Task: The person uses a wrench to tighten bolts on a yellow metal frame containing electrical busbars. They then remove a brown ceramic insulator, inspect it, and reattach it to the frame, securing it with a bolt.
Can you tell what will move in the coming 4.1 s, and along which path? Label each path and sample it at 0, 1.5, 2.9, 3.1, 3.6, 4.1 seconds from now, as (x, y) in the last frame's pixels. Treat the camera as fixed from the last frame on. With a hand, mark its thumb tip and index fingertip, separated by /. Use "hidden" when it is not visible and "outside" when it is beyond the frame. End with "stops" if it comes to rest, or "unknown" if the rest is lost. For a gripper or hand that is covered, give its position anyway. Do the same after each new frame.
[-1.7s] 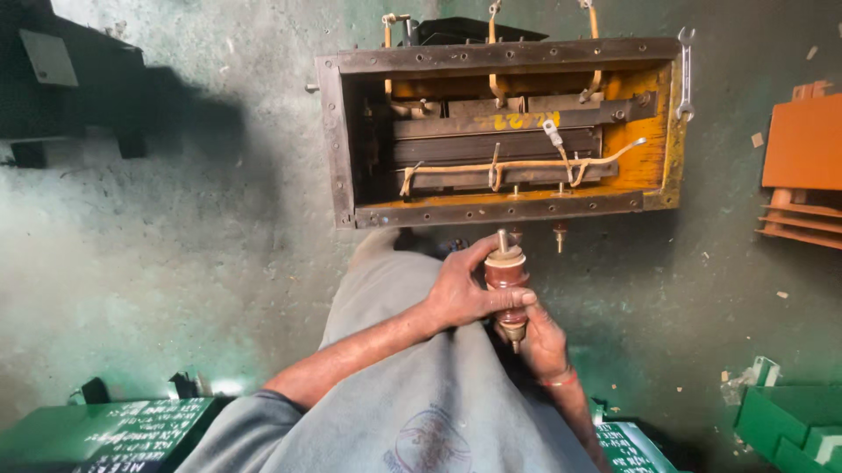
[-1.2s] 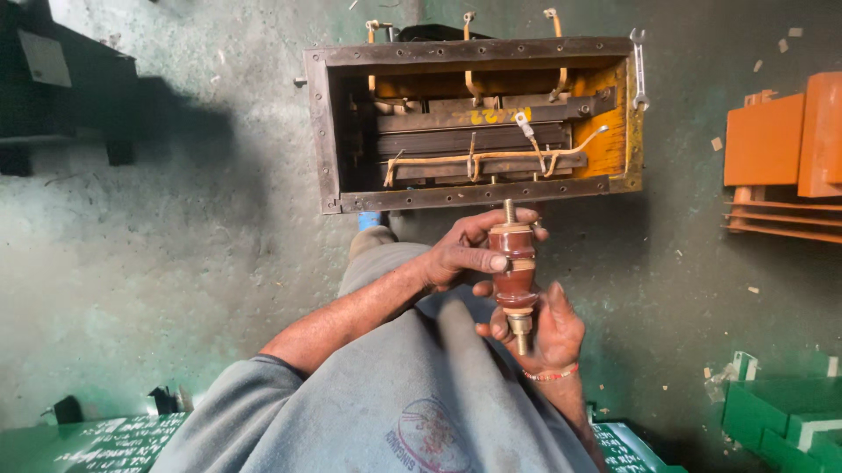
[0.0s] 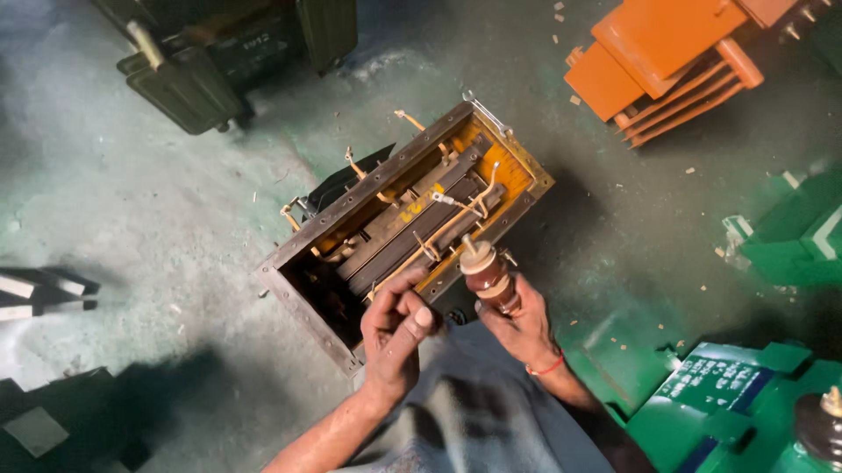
brown ceramic insulator with brass stud: (489, 277) (464, 293) (431, 288) (429, 274) (436, 283) (438, 263)
left hand: (431, 311)/(424, 264) (424, 272)/(486, 267) (451, 308)/(411, 251) (447, 281)/(401, 265) (401, 299)/(453, 272) (452, 277)/(421, 235)
right hand: (475, 307)/(483, 286) (496, 303)/(501, 266) (468, 233)/(443, 243) (449, 233)/(425, 235) (482, 265)/(404, 179) (450, 237)/(431, 169)

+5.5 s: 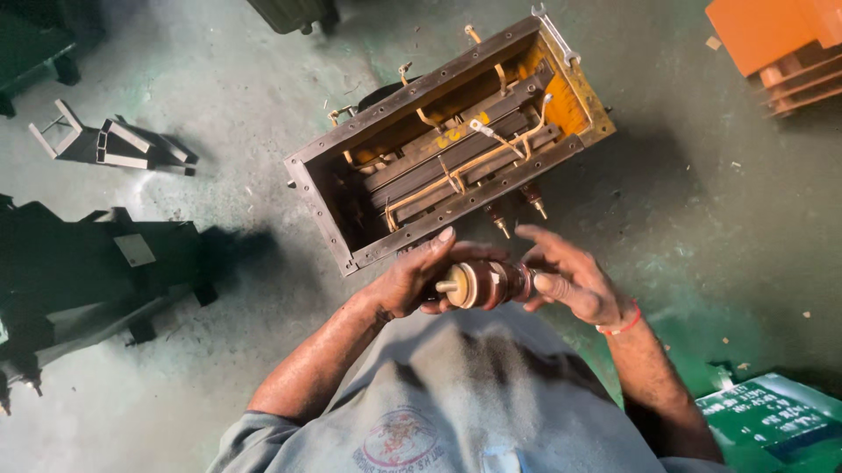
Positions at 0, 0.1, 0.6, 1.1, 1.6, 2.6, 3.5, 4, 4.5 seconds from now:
brown ceramic insulator with brass stud: (487, 285) (493, 278) (498, 262) (482, 234) (455, 263) (487, 283) (464, 244) (471, 219) (453, 237)
left hand: (440, 228)/(495, 251) (431, 238)/(492, 238) (460, 222)/(493, 205) (448, 178)/(473, 185) (421, 206)/(449, 212) (461, 243)/(506, 243) (477, 231)/(473, 221) (477, 185)/(476, 187) (412, 173)/(453, 125)
right hand: (543, 278)/(523, 242) (540, 297)/(517, 251) (535, 290)/(500, 261) (534, 279)/(498, 293) (490, 317)/(477, 314) (502, 322)/(470, 304) (453, 252)/(458, 228) (462, 230)/(471, 207) (449, 256)/(455, 232)

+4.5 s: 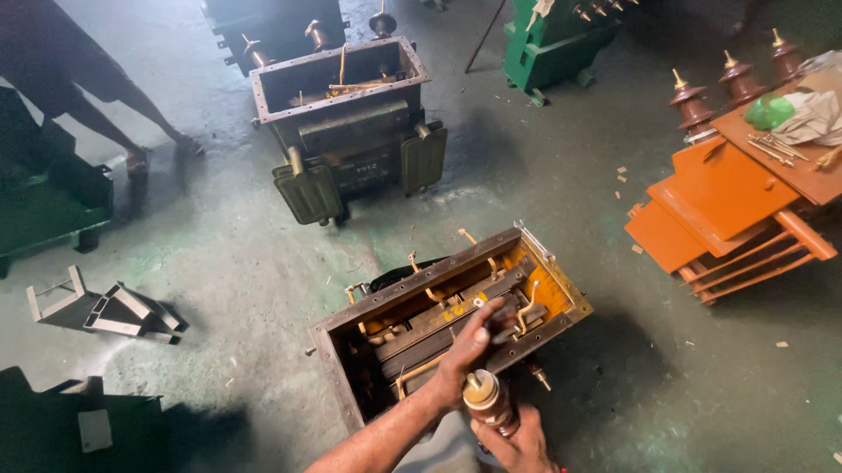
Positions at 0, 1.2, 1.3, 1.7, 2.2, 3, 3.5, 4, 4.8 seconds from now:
brown ceramic insulator with brass stud: (491, 403) (554, 373) (550, 384) (565, 371) (562, 388) (554, 433) (551, 451) (571, 454) (567, 455)
left hand: (486, 340)/(501, 306) (499, 385)/(498, 327) (488, 360)/(483, 312) (505, 382)/(498, 327) (550, 405)/(521, 329) (525, 401)/(533, 395) (526, 394)/(535, 411) (544, 414)/(548, 413) (539, 428)/(540, 421)
right hand: (489, 422)/(492, 398) (532, 403)/(534, 380) (539, 407)/(539, 382) (541, 402)/(545, 384) (550, 416)/(558, 395) (554, 453)/(555, 419) (558, 468)/(556, 435) outside/(573, 451) outside/(560, 448)

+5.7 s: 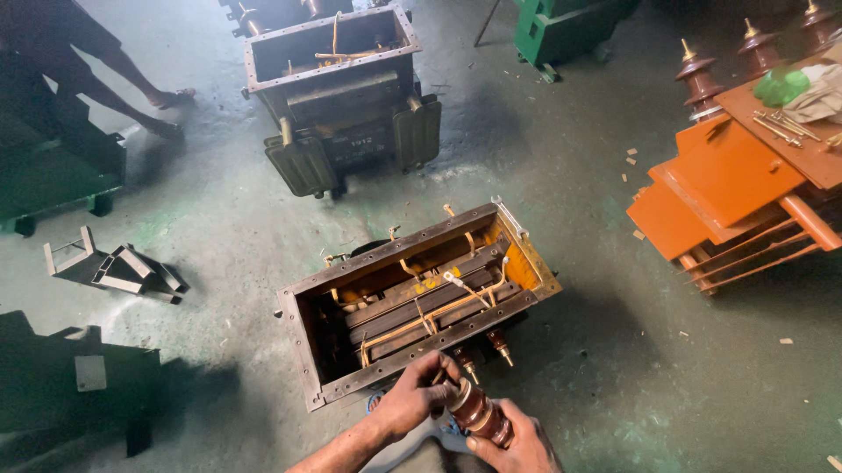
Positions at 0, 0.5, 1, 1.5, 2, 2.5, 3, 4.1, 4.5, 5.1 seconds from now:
brown ceramic insulator with brass stud: (479, 413) (472, 391) (463, 373) (445, 365) (398, 370) (393, 374) (398, 375) (415, 419) (432, 406) (427, 394)
small brown ceramic insulator cap: hidden hidden hidden hidden hidden hidden hidden (395, 412) (363, 393) (332, 381)
left hand: (454, 386)/(454, 381) (444, 357)/(441, 365) (422, 337)/(423, 345) (407, 326)/(408, 335) (380, 333)/(377, 334) (374, 301)/(385, 341) (382, 334)/(401, 338) (395, 429)/(417, 406) (370, 395)/(384, 388) (333, 371)/(343, 373)
right hand: (473, 441)/(479, 410) (506, 416)/(497, 384) (508, 404)/(504, 396) (491, 394)/(484, 367) (422, 396)/(411, 377) (393, 394)/(409, 381) (408, 394)/(418, 368) (408, 428)/(429, 398) (431, 410)/(442, 399) (418, 389)/(429, 376)

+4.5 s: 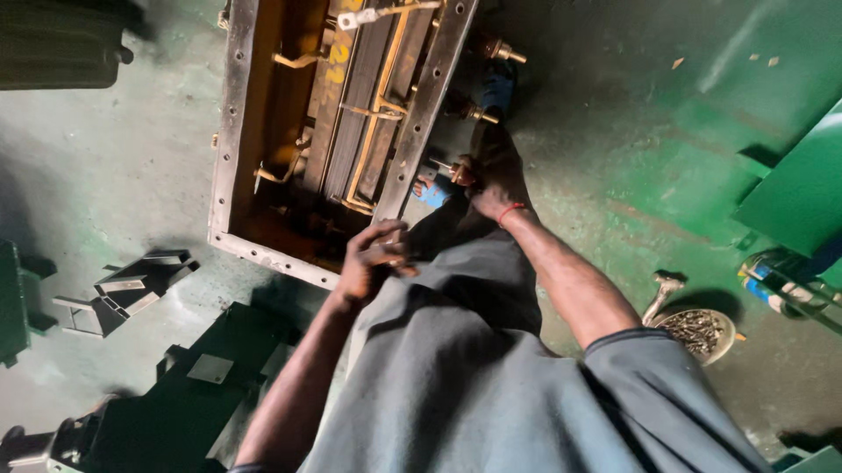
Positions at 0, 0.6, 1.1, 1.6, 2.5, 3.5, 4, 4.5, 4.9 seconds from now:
small brown ceramic insulator cap: (389, 252) (352, 269) (351, 243) (324, 260) (353, 223) (313, 231) (334, 221) (385, 157) (415, 142)
left hand: (397, 249)/(404, 224) (341, 262)/(353, 249) (345, 240)/(354, 229) (322, 254)/(331, 241) (331, 204)/(354, 198) (334, 250)/(281, 193) (335, 227)/(335, 207) (387, 151)/(386, 154) (414, 143)/(413, 132)
right hand: (467, 179)/(469, 156) (438, 173)/(436, 148) (441, 176)/(442, 158) (426, 170)/(430, 147) (369, 141)/(375, 138) (431, 152)/(451, 139) (435, 136)/(454, 131) (403, 104)/(395, 107) (503, 155)/(500, 153)

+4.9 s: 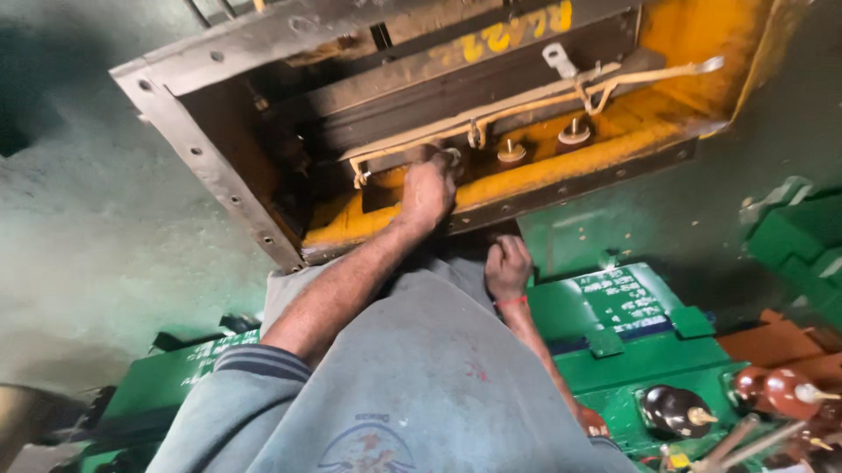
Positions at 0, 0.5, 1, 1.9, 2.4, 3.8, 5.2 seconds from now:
brown ceramic insulator with brass stud: hidden hidden hidden hidden hidden (437, 228) (426, 203)
small brown ceramic insulator cap: (447, 162) (434, 151) (439, 156) (434, 163) (420, 163) (431, 162) hidden
left hand: (448, 164)/(453, 151) (436, 174)/(438, 165) (442, 165)/(444, 158) (442, 170)/(443, 151) (421, 173)/(420, 158) (433, 175)/(439, 158) (414, 163)/(413, 149)
right hand: (496, 241)/(493, 235) (462, 215)/(467, 191) (454, 218)/(463, 200) (452, 220)/(456, 212) (446, 231)/(445, 221) (459, 229)/(450, 224) (442, 223)/(433, 224)

